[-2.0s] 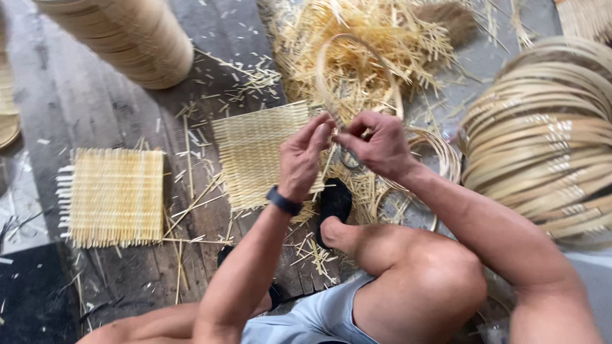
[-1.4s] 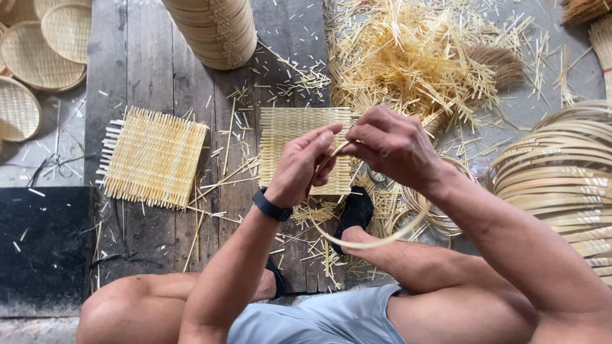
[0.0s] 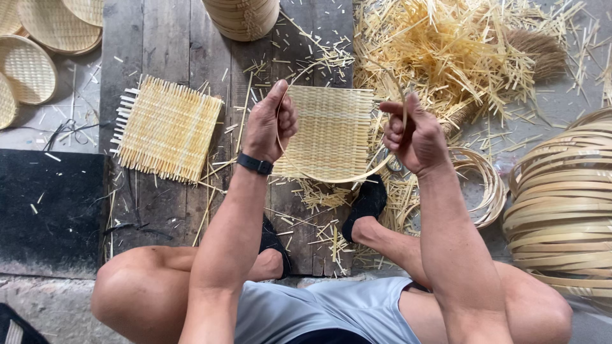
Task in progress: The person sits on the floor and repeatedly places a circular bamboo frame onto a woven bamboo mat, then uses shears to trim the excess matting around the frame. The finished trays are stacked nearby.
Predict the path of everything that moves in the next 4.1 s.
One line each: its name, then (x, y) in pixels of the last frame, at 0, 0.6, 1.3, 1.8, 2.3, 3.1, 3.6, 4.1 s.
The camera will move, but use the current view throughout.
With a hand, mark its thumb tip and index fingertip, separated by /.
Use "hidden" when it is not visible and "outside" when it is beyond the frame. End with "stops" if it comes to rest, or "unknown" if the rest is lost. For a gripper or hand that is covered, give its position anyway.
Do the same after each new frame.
thin bamboo hoop: (341, 120) (328, 121) (312, 130) (311, 128) (310, 136) (317, 125) (319, 132) (313, 131)
left hand: (280, 82)/(283, 105) (272, 86)/(285, 96) (275, 128)/(272, 120) (273, 124)/(269, 121) (272, 134)/(269, 132) (299, 101)/(293, 93) (312, 92)/(311, 93) (310, 98)/(309, 103)
right hand: (417, 96)/(385, 110) (373, 122)/(371, 116) (349, 130)/(352, 126) (348, 129)/(350, 126) (346, 137)/(350, 133) (292, 165)/(292, 125) (295, 170)/(293, 139) (317, 108)/(313, 97)

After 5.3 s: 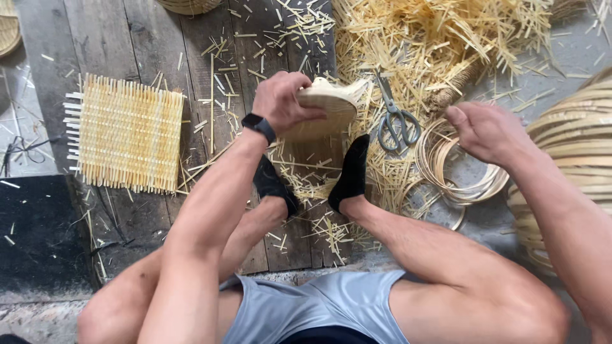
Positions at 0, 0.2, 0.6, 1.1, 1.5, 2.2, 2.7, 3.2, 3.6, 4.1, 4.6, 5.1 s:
thin bamboo hoop: (325, 107) (297, 129) (300, 132) (300, 132) (300, 132) (312, 137) (312, 143) stops
woven bamboo mat: (327, 100) (304, 129) (302, 132) (302, 132) (302, 132) (311, 140) (309, 146) stops
round wooden mold with handle: (323, 113) (299, 125) (295, 134) (300, 127) (307, 131) (313, 136) (313, 143) (314, 144) (312, 142) (310, 145) (309, 143) (314, 145)
gray metal shears: (393, 113) (393, 113) (383, 124) (382, 156) (358, 139) (362, 132) (363, 132) (360, 133) (361, 130) (354, 129) (351, 125) (348, 128)
left hand: (317, 116)/(307, 93) (287, 153)/(299, 144) (309, 143)/(265, 126) (319, 143)/(285, 107) (322, 146)/(294, 106) (325, 157)/(311, 111) (308, 169)/(320, 122) (325, 159)/(299, 114) (306, 166)/(315, 118) (296, 164)/(325, 127) (324, 158)/(286, 121) (319, 168)/(307, 119)
right hand: (449, 112)/(454, 125) (402, 150)/(406, 151) (381, 150)/(396, 133) (372, 170)/(380, 173) (361, 157)/(375, 142) (377, 136)/(380, 134) (375, 135)/(383, 136) (373, 136)/(381, 134) (374, 135)/(379, 131) (363, 135)/(374, 128) (351, 139)/(372, 121) (363, 129)/(370, 118)

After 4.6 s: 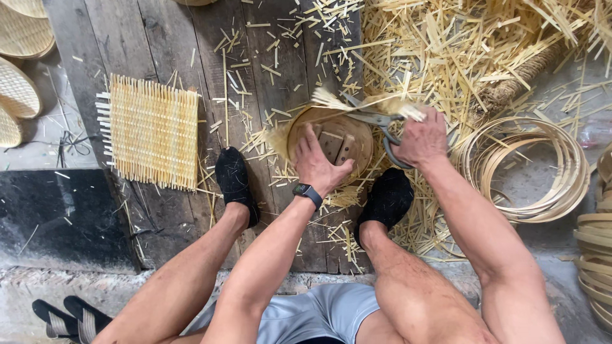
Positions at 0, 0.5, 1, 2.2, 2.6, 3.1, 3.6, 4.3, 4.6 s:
thin bamboo hoop: (330, 146) (335, 148) (332, 150) (331, 153) (329, 154) (330, 154) (342, 158) (337, 157) (339, 145)
round wooden mold with handle: (331, 146) (336, 149) (333, 151) (332, 153) (330, 153) (329, 156) (340, 160) (337, 159) (336, 143)
gray metal shears: (385, 121) (384, 124) (381, 120) (391, 124) (402, 112) (455, 91) (448, 97) stops
left hand: (348, 162)/(304, 122) (341, 174)/(328, 119) (327, 184)/(343, 130) (319, 178)/(350, 138) (314, 184)/(352, 148) (322, 123)/(306, 112) (344, 124)/(335, 113) (303, 146)/(296, 145) (300, 151)/(301, 149)
right hand: (387, 135)/(416, 115) (404, 122)/(415, 109) (400, 127)/(408, 118) (399, 132)/(419, 122) (420, 122)/(433, 127) (401, 138)/(412, 127) (372, 141)/(377, 139) (374, 164)/(376, 160) (376, 164)/(369, 159)

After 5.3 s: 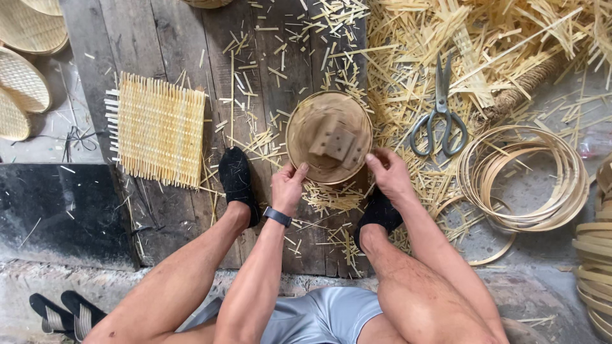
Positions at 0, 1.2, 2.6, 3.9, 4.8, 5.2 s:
thin bamboo hoop: (329, 138) (305, 130) hidden outside hidden hidden
woven bamboo mat: hidden (305, 130) hidden outside hidden hidden
round wooden mold with handle: (331, 138) (425, 119) (421, 127) (419, 118) (411, 128) (409, 132)
left hand: (306, 164)/(309, 159) (289, 119)/(268, 112) unknown
right hand: (366, 155)/(373, 148) (406, 138)/(446, 102) (399, 141)/(434, 110) (411, 130)/(445, 107) (401, 143)/(430, 115) (401, 144)/(428, 117)

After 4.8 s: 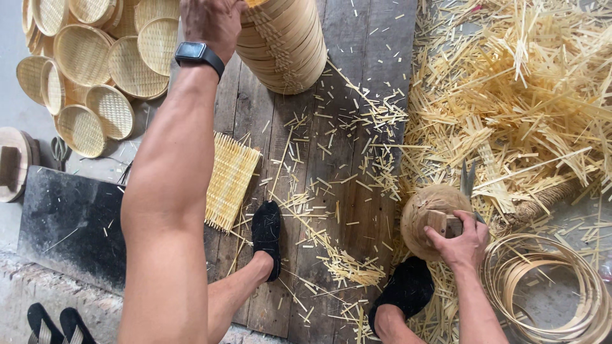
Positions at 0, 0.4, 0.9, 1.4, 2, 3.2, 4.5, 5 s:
round wooden mold with handle: (437, 222) (435, 225) (433, 217) (367, 202) (365, 207) (366, 206) hidden hidden
woven bamboo mat: (222, 180) (222, 180) (222, 180) (222, 180) (222, 180) (214, 170) (364, 198) (365, 194)
left hand: (242, 1)/(236, 5) (253, 8)/(252, 8) (275, 67)/(246, 23) (337, 194)/(332, 185) (246, 6)/(242, 10) (250, 196)/(226, 174) (322, 197)/(314, 189) (324, 198)/(319, 189)
right hand: (427, 232)/(456, 214) (427, 234)/(453, 216) (441, 232)/(450, 209) (416, 212)/(391, 207) (397, 240)/(388, 244) (401, 246)/(393, 244) (401, 222)/(403, 214) (468, 238)/(484, 233)

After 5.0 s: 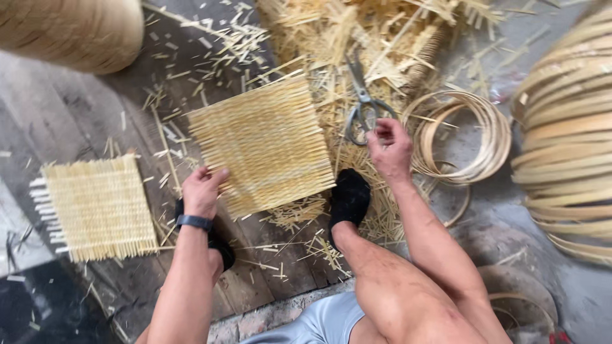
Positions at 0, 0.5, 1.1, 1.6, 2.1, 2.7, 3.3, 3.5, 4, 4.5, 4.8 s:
thin bamboo hoop: hidden (468, 138) (454, 138) (277, 236) (246, 192) (261, 158) (268, 153) (267, 155) stops
left hand: (227, 171)/(218, 163) (182, 171)/(167, 167) (218, 184)/(213, 167) (192, 191)/(219, 199) (178, 186)/(196, 201) (215, 164)/(211, 158) (230, 163)/(224, 160) (230, 166)/(225, 162) (231, 166)/(225, 163) (233, 171)/(227, 168) (233, 146)/(221, 135)
right hand: (369, 135)/(379, 123) (434, 171)/(440, 167) (433, 204)/(448, 199) (341, 212)/(334, 164) (321, 146)/(306, 155) (309, 137)/(311, 128) (309, 136)/(310, 127) (306, 136)/(308, 129) (307, 139)/(310, 128) (310, 143)/(315, 132) (283, 169)/(279, 144)

